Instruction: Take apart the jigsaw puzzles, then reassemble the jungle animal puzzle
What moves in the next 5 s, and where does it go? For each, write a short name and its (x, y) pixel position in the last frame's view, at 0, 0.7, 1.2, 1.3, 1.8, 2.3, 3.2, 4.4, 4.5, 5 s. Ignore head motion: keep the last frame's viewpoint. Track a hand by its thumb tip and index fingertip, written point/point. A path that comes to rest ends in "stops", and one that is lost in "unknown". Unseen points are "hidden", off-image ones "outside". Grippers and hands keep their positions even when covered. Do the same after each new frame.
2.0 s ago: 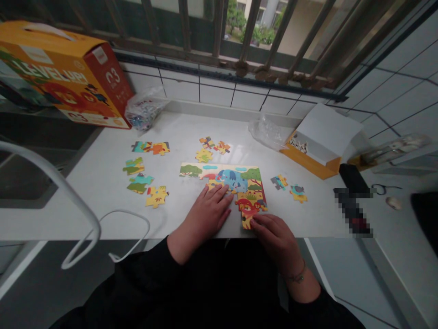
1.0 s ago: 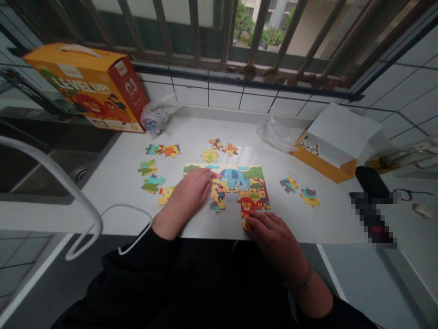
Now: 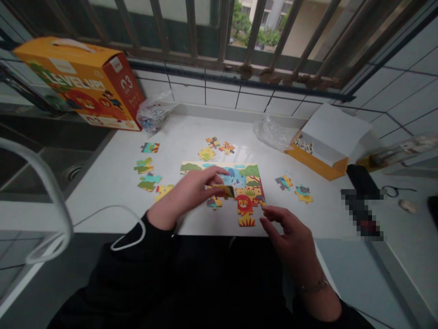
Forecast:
orange lion puzzle piece: (223, 191) (257, 211) (249, 212) (249, 212) (249, 209) (248, 206) (248, 207) (247, 203) stops
left hand: (221, 189)/(226, 176) (239, 224)/(243, 202) (234, 224)/(240, 218) (235, 231)/(243, 220) (236, 236)/(244, 220) (235, 236)/(244, 221) (237, 239)/(242, 222) (238, 238)/(240, 221) (232, 227)/(232, 216) (166, 201)/(166, 191)
right hand: (262, 220)/(263, 211) (264, 208)/(263, 205) (256, 213)/(259, 205) (256, 214)/(258, 207) (255, 214)/(255, 208) (249, 217)/(246, 206) (247, 223)/(243, 219) (248, 212)/(245, 210) (248, 212)/(246, 211) (248, 212)/(246, 214)

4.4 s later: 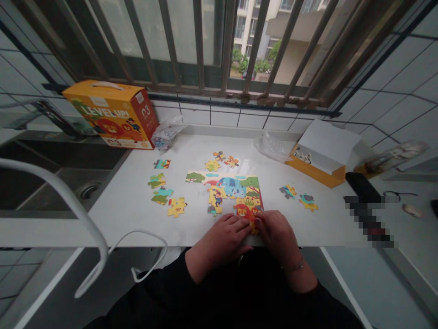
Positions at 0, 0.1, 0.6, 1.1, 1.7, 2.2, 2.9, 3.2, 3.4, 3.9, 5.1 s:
yellow puzzle piece with red marks: (177, 207) (177, 207) (176, 207) (173, 212) (217, 210) (229, 215) (227, 205) (227, 204) (227, 204) (227, 205) (232, 205)
green and teal puzzle piece: (162, 196) (162, 196) (162, 196) (162, 196) (162, 196) (162, 196) (162, 196) (162, 196) (162, 196) (162, 196) (202, 210)
left hand: (250, 248)/(251, 231) (243, 236)/(242, 226) (179, 212)/(178, 203) (180, 213)/(176, 206) (215, 211)/(205, 211) (230, 217)/(220, 215) (218, 218)/(222, 207) (222, 221)/(226, 207) (221, 220)/(226, 207) (222, 221)/(227, 208) (205, 221)/(200, 206)
right hand: (257, 220)/(255, 219) (257, 221)/(255, 220) (257, 221)/(256, 223) (257, 221)/(256, 223) (258, 221)/(256, 221) (232, 226)/(232, 214) (229, 214)/(228, 207) (229, 214)/(228, 207) (229, 214)/(228, 208) (230, 213)/(229, 209) (239, 214)/(237, 211)

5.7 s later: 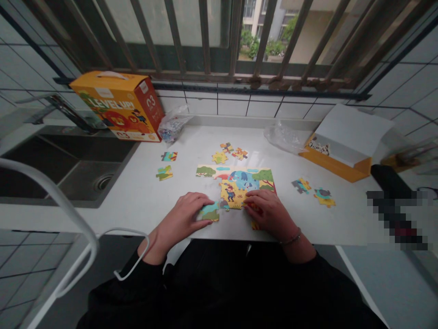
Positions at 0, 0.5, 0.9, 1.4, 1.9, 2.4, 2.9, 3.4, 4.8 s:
green and teal puzzle piece: (209, 213) (230, 222) (229, 221) (226, 221) (216, 218) (217, 219) (217, 219) (218, 221) (216, 218)
green and yellow puzzle piece: (164, 173) (164, 173) (164, 173) (164, 173) (164, 173) (164, 173) (164, 173) (164, 173) (169, 185)
left hand: (212, 222)/(214, 206) (230, 234)/(231, 217) (228, 233)/(229, 210) (224, 232)/(224, 213) (215, 227)/(216, 212) (218, 227)/(225, 216) (219, 228)/(227, 217) (219, 229)/(230, 218) (172, 192)/(169, 179)

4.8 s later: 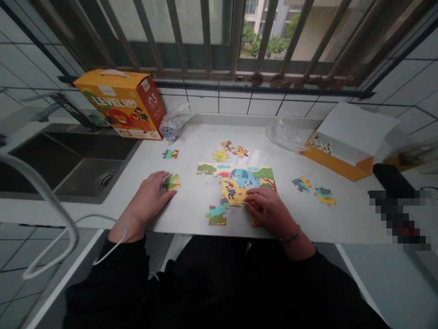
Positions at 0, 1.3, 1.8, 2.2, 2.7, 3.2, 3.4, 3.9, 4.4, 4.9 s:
green and teal puzzle piece: (217, 215) (217, 217) (204, 216) (206, 215) (209, 214) (210, 215) (209, 214) (209, 214) (210, 216) (214, 215)
green and yellow puzzle piece: (171, 182) (231, 214) (225, 216) stops
left hand: (174, 189)/(171, 176) (223, 228)/(225, 210) (207, 224)/(209, 214) (208, 224)/(211, 215) (209, 223)/(213, 214) (210, 223)/(215, 215) (211, 223)/(215, 214) (212, 223)/(216, 209) (213, 222)/(215, 212) (214, 224)/(219, 218)
right hand: (248, 204)/(247, 203) (238, 223)/(236, 215) (232, 226)/(231, 219) (231, 227)/(231, 218) (231, 224)/(229, 217) stops

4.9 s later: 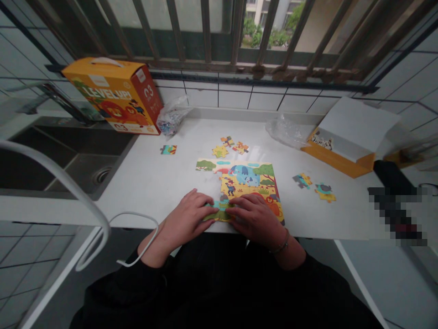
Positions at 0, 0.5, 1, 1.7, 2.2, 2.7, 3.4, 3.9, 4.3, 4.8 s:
green and teal puzzle piece: (213, 212) (215, 209) (216, 209) (225, 207) stops
green and yellow puzzle piece: (224, 211) (224, 211) (225, 211) (239, 207) stops
teal and red puzzle piece: (168, 149) (168, 149) (168, 149) (168, 149) (181, 166) (187, 187) (194, 211) (198, 210) (201, 209) (212, 201)
left hand: (213, 221)/(219, 215) (213, 222)/(223, 219) (216, 225)/(223, 220) (193, 166)/(185, 159) (180, 170)/(180, 170) (188, 194)/(188, 182) (190, 219)/(199, 213) (200, 217)/(202, 217) (201, 216)/(204, 217) (214, 214)/(218, 209)
right hand: (231, 221)/(227, 213) (231, 221)/(227, 213) (231, 221)/(227, 213) (231, 221)/(228, 213) (232, 221)/(228, 213) (232, 221)/(228, 213) (232, 221)/(228, 213) (231, 221)/(227, 214) (232, 221)/(228, 214) (252, 209)/(248, 204)

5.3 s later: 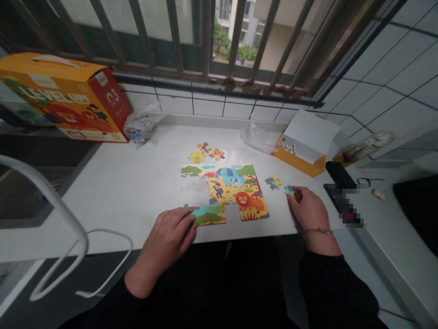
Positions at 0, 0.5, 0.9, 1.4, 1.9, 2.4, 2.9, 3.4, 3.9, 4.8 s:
yellow, teal and grey puzzle piece: (292, 192) (281, 197) (282, 199) (260, 201) (188, 203) (201, 199) (200, 199) (201, 199) (202, 199) (205, 201)
left hand: (193, 227)/(196, 221) (193, 226)/(196, 222) (193, 225)/(195, 220) (192, 226)/(195, 223) (191, 226)/(193, 228) (191, 227)/(192, 229) (192, 227)/(192, 230) (192, 227)/(194, 226) (197, 214)/(199, 203) (207, 227)/(204, 205)
right hand: (289, 195)/(293, 190) (286, 201)/(284, 191) (281, 205)/(284, 192) (262, 208)/(263, 192) (192, 207)/(182, 196) (209, 204)/(202, 204) (205, 204)/(200, 209) (226, 195)/(219, 193) (215, 209)/(209, 199) (231, 201)/(227, 193)

